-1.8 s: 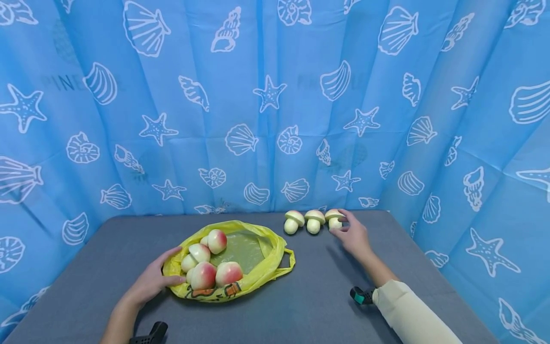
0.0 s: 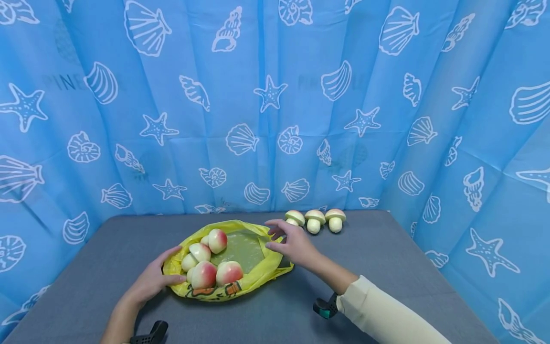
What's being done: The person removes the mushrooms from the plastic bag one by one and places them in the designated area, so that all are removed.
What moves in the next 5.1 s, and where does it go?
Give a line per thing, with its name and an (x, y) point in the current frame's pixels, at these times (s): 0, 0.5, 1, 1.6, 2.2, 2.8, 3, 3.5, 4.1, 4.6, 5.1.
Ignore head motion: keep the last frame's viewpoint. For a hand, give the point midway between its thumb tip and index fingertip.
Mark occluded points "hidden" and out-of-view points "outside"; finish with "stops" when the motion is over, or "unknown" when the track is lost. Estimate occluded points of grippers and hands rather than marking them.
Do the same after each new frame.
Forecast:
cream toy mushroom with red-tipped cap: (229, 272) (229, 272) (229, 272) (229, 272) (227, 273) (230, 272) (231, 271) (237, 266) (246, 253) (258, 241) (274, 240)
right hand: (270, 235) (252, 244) (236, 256) (228, 266) (226, 271) (229, 270) (231, 269) (238, 262) (248, 250) (262, 239) (278, 239)

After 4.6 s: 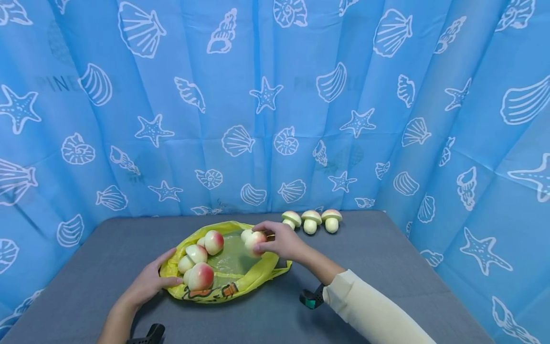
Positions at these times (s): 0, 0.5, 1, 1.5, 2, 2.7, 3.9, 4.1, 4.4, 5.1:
cream toy mushroom with red-tipped cap: (254, 242) (270, 241) (293, 247) (314, 251) (330, 252) (346, 250) (355, 266) (355, 266) (352, 272) (358, 263)
right hand: (258, 240) (274, 240) (298, 245) (319, 248) (335, 245) (351, 238) (358, 236) (352, 248) (350, 257) (353, 259)

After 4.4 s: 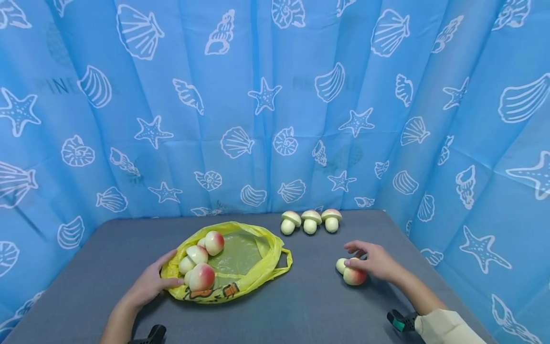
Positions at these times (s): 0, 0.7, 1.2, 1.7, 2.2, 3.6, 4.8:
cream toy mushroom with red-tipped cap: (352, 271) (358, 262) (357, 256) (359, 251) (362, 248) (358, 232) (352, 223)
right hand: (350, 256) (353, 258) (356, 254) (360, 250) (369, 244) (363, 228) (357, 219)

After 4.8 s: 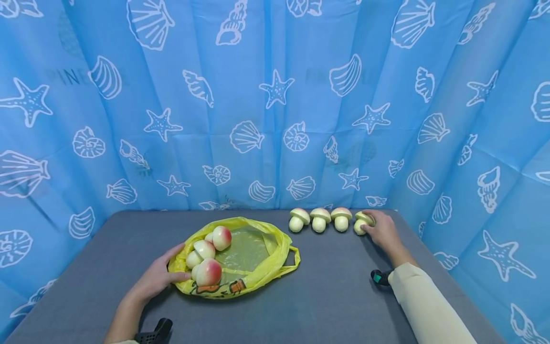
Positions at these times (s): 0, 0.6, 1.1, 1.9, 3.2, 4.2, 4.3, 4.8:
right hand: (368, 219) (368, 218) (371, 217) (361, 210) (302, 210) (259, 216) (255, 218) (232, 224)

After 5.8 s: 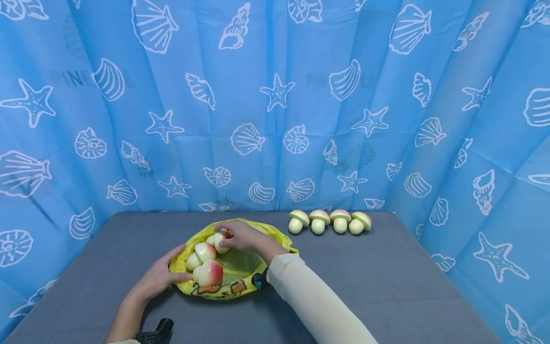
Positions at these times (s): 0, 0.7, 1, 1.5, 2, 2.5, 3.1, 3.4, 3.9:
cream toy mushroom with red-tipped cap: (220, 241) (228, 243) (234, 243) (237, 246) (245, 241) (262, 232) (291, 231) (303, 236) (312, 244)
right hand: (222, 238) (231, 240) (237, 241) (240, 243) (249, 240) (267, 231) (296, 231) (309, 236) (316, 243)

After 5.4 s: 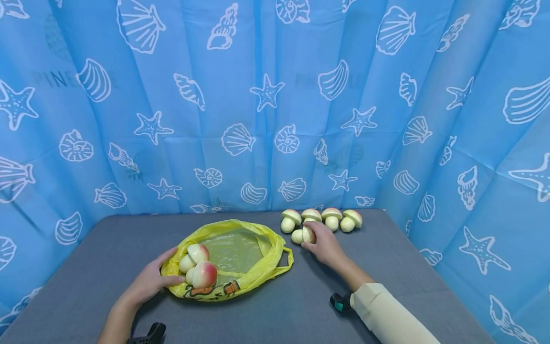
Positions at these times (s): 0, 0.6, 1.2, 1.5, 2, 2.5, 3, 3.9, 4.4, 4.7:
right hand: (308, 234) (309, 231) (310, 230) (304, 227) (285, 231) (264, 233) (237, 252) (202, 269) (202, 275) (215, 270)

